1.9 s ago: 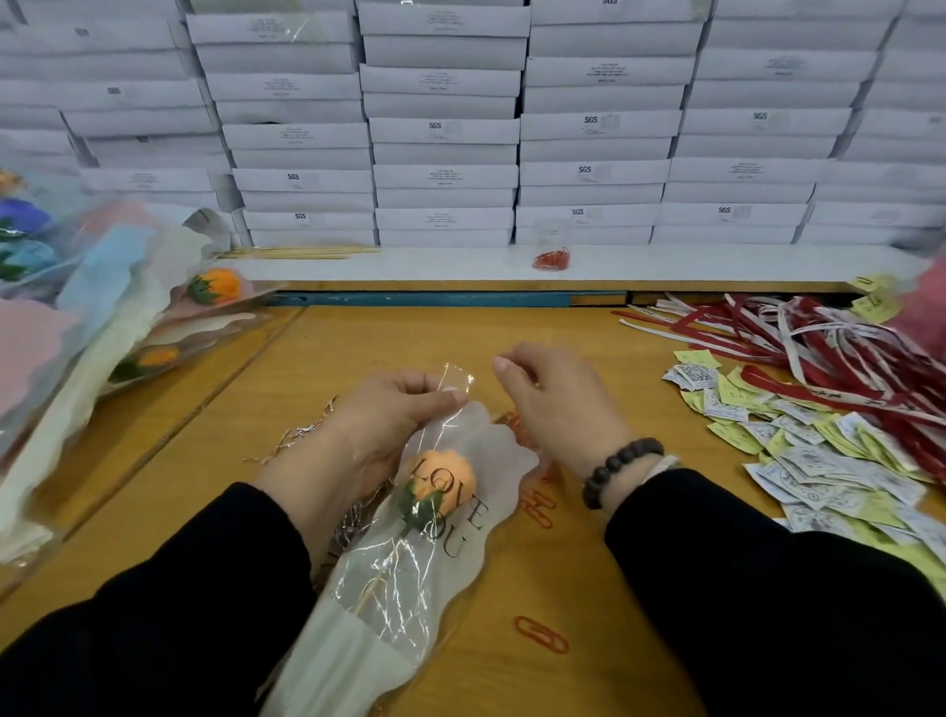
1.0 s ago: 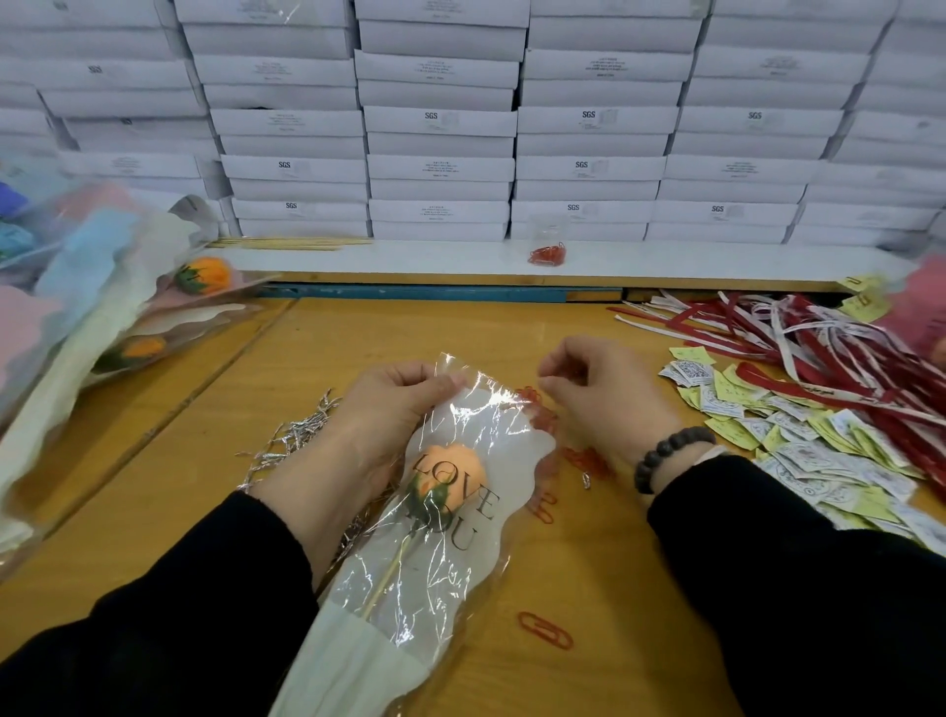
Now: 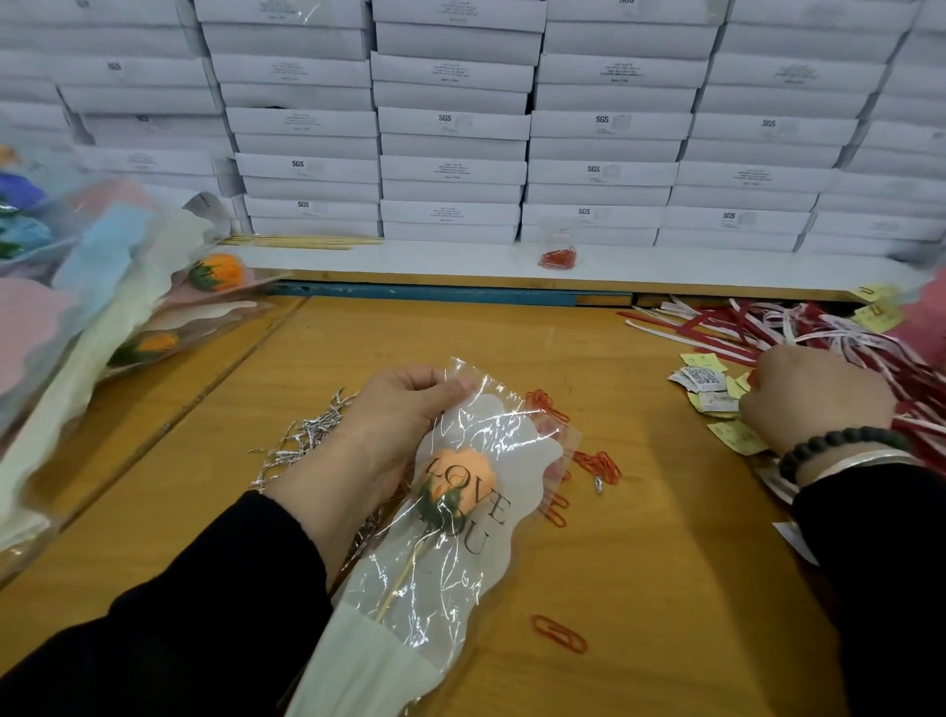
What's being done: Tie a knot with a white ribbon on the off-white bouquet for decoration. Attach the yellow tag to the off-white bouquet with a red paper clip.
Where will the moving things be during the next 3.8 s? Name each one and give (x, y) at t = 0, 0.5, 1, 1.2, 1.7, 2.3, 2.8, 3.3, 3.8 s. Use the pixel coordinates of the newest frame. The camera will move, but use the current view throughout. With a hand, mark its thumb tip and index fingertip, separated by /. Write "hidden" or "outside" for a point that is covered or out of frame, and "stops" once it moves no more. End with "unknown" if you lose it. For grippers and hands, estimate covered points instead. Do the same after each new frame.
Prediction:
yellow paper tag: hidden (542, 349) (496, 378) (498, 379) (502, 373) (491, 386) (491, 393) stops
left hand: (480, 383)/(476, 400) (480, 386)/(472, 402) (479, 386)/(484, 394) (478, 387)/(481, 395) (483, 385)/(481, 398) (482, 386)/(490, 393) (491, 382)/(497, 396) (496, 377)/(492, 401) (488, 382)/(484, 395)
right hand: (772, 382)/(770, 385) (534, 359)/(531, 338) (496, 378)/(481, 374) (488, 389)/(488, 366) (498, 383)/(509, 365) (499, 368)/(500, 367) (494, 365)/(497, 374) (499, 374)/(503, 376) (498, 365)/(499, 366)

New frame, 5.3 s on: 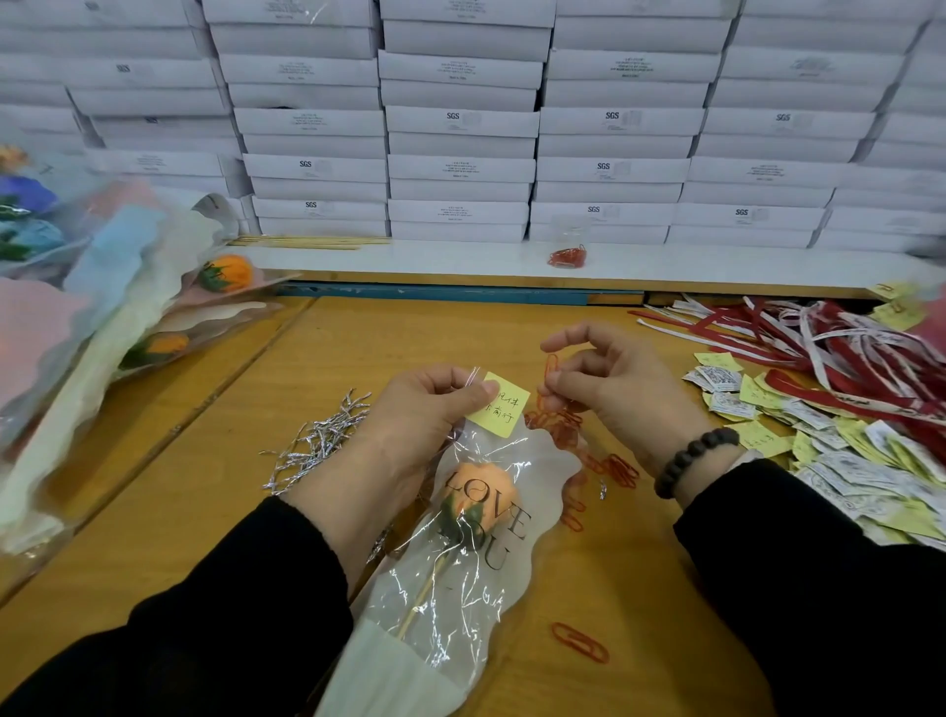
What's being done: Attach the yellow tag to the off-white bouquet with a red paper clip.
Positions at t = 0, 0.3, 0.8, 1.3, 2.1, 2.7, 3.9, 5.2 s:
off-white wrapped rose bouquet: (440, 588) (443, 588) (445, 590) (444, 590) (444, 591) (444, 590) (469, 576) (442, 443)
yellow paper tag: (500, 405) (505, 409) (505, 409) (507, 411) (505, 415) (503, 413) (534, 382) (408, 279)
red paper clip: (551, 373) (524, 381) (516, 376) (515, 374) (511, 384) (507, 392) (537, 373) hidden
left hand: (499, 388)/(494, 399) (507, 390)/(503, 402) (506, 392)/(503, 404) (508, 390)/(503, 405) (507, 395)/(499, 406) (508, 390)/(494, 398) (522, 401)/(518, 418) (427, 346)/(405, 339)
right hand: (543, 379)/(540, 356) (516, 373)/(518, 367) (514, 359)/(519, 361) (514, 356)/(519, 362) (509, 367)/(517, 374) (502, 379)/(511, 381) (533, 363)/(533, 362) (433, 514)/(473, 524)

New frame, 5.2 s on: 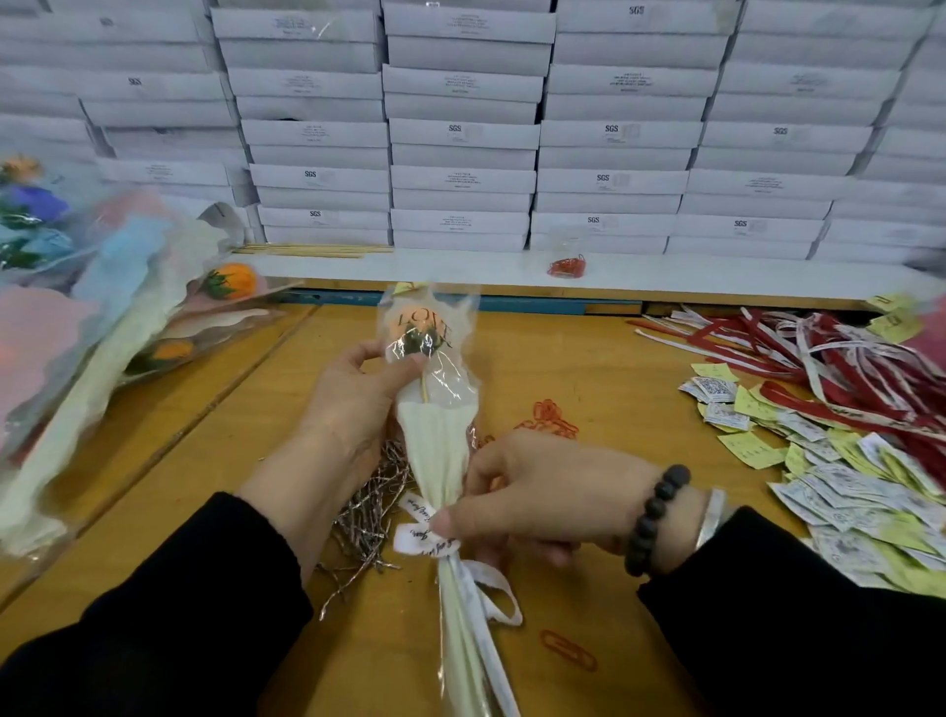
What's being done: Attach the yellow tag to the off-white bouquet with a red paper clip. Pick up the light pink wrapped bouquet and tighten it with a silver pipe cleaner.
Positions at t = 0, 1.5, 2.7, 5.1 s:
light pink wrapped rose bouquet: (28, 350) (28, 350) (28, 350) (53, 356)

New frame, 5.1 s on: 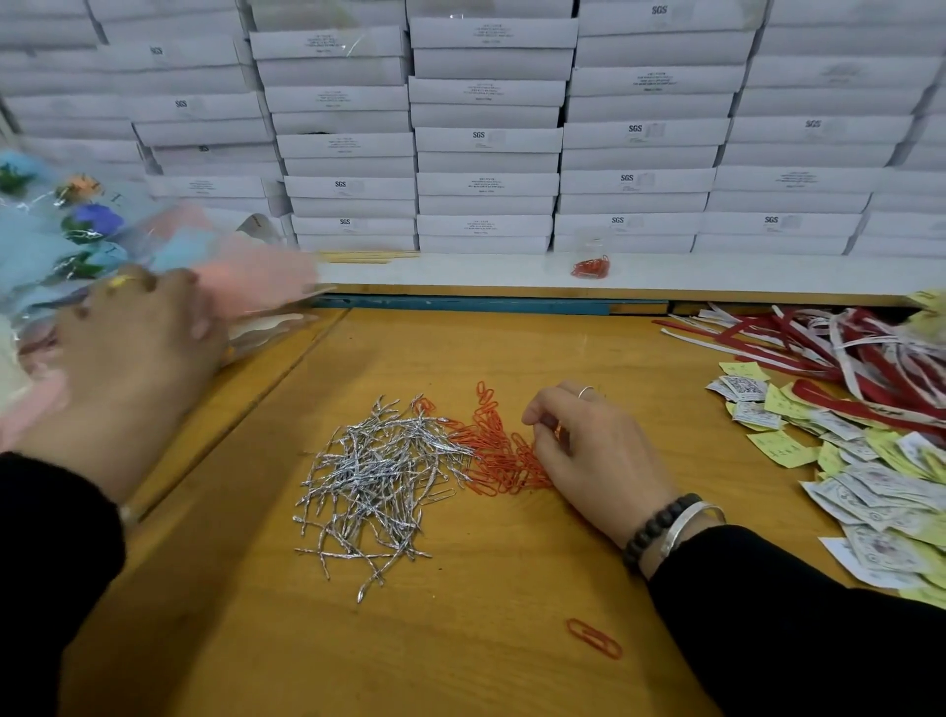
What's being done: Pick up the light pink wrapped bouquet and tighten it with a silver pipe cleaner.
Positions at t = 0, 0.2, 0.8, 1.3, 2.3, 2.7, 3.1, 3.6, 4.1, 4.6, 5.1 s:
light pink wrapped rose bouquet: (126, 355) (245, 391) (437, 449) (492, 444) (476, 430) (519, 437) (518, 439) (520, 439) (526, 442) stops
left hand: (212, 318)/(177, 291) (376, 335)/(361, 292) (567, 413)/(528, 334) (522, 480)/(507, 416) (513, 349)/(521, 380) (518, 443)/(513, 451) (516, 428)/(516, 428) (506, 422)/(500, 424) (521, 428)/(511, 441) (517, 428)/(521, 441) (524, 421)/(518, 452)
right hand: (535, 417)/(522, 417) (532, 410)/(520, 412) (547, 395)/(547, 403) (600, 372)/(609, 374) (461, 435)/(472, 430) (518, 414)/(528, 410) (521, 427)/(518, 418) (524, 422)/(523, 414) (523, 430)/(519, 419) (523, 430)/(523, 422) (523, 432)/(523, 426)

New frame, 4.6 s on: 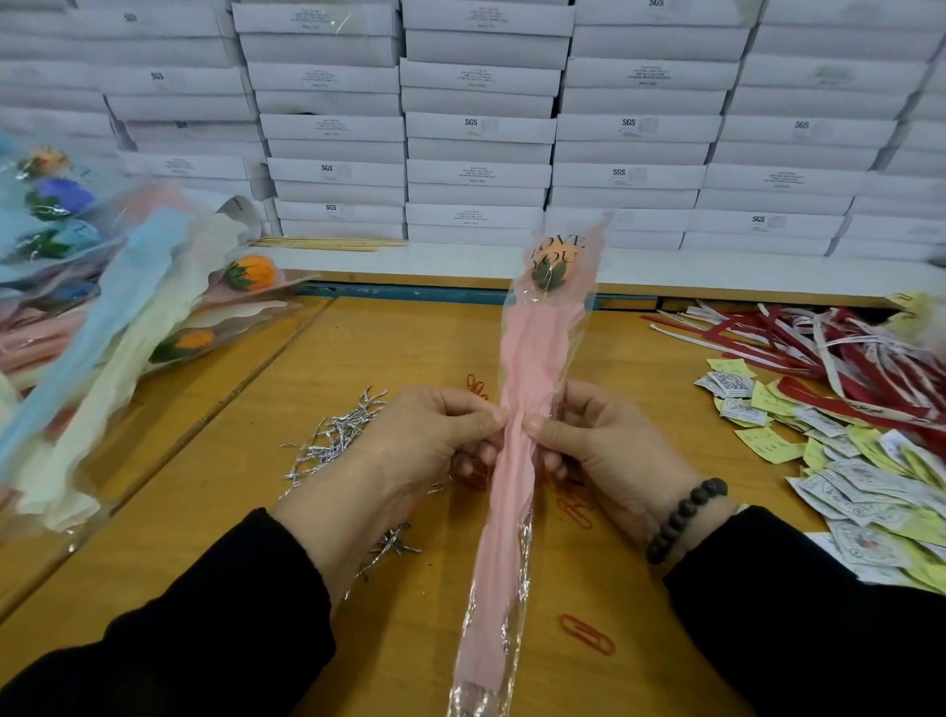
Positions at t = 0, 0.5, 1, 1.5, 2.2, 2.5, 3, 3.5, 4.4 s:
light pink wrapped rose bouquet: (517, 435) (521, 431) (512, 431) (511, 431) (513, 435) (515, 436) (507, 434) (434, 411) (432, 409)
left hand: (509, 422)/(513, 435) (517, 414)/(510, 446) (511, 415)/(510, 428) (514, 412)/(513, 423) (526, 422)/(524, 432) (531, 418)/(518, 434) (520, 418)/(518, 425) (458, 377)/(454, 385) (454, 376)/(449, 381)
right hand: (515, 424)/(515, 416) (515, 426)/(515, 420) (519, 406)/(525, 408) (517, 422)/(526, 418) (512, 426)/(515, 417) (513, 427)/(513, 419) (502, 413)/(507, 411) (449, 470)/(423, 436) (469, 459)/(462, 459)

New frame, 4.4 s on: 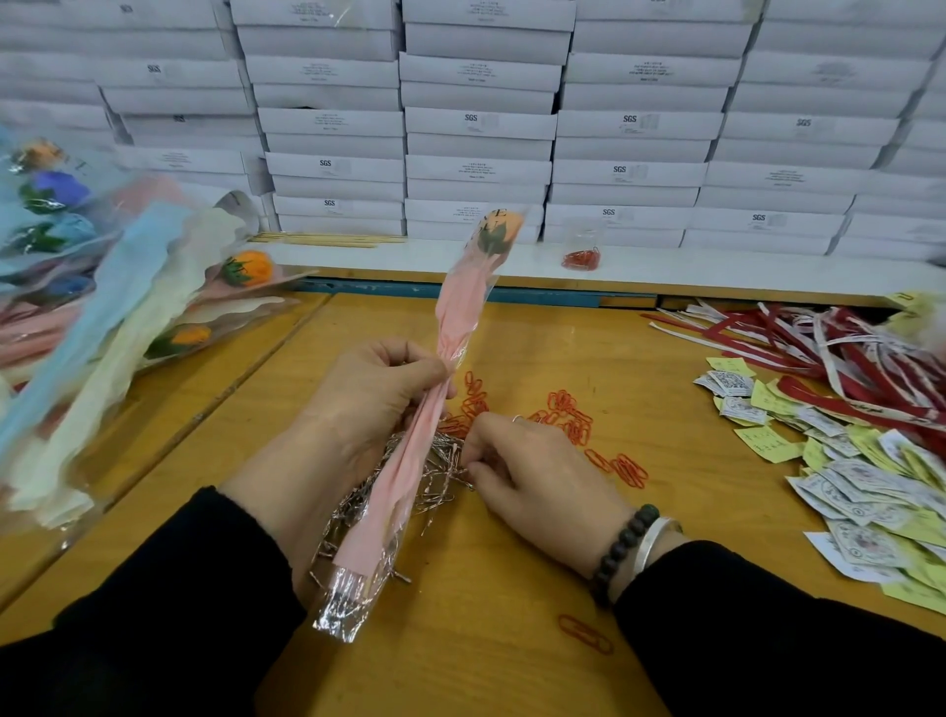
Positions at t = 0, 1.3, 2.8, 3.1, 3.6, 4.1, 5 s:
light pink wrapped rose bouquet: (430, 407) (497, 431) (506, 430) (515, 426) (518, 429) (514, 434) (498, 429)
silver pipe cleaner: hidden (502, 374) (517, 404) (528, 407) (536, 410) (539, 412) (513, 400)
left hand: (453, 373)/(447, 378) (518, 398)/(516, 405) (514, 399)/(525, 419) (525, 404)/(533, 431) (533, 406)/(540, 431) (533, 401)/(534, 407) (509, 394)/(516, 409)
right hand: (468, 456)/(460, 457) (527, 403)/(511, 392) (524, 414)/(513, 388) (521, 422)/(494, 384) (527, 418)/(517, 421) (528, 412)/(530, 436) (540, 411)/(535, 411)

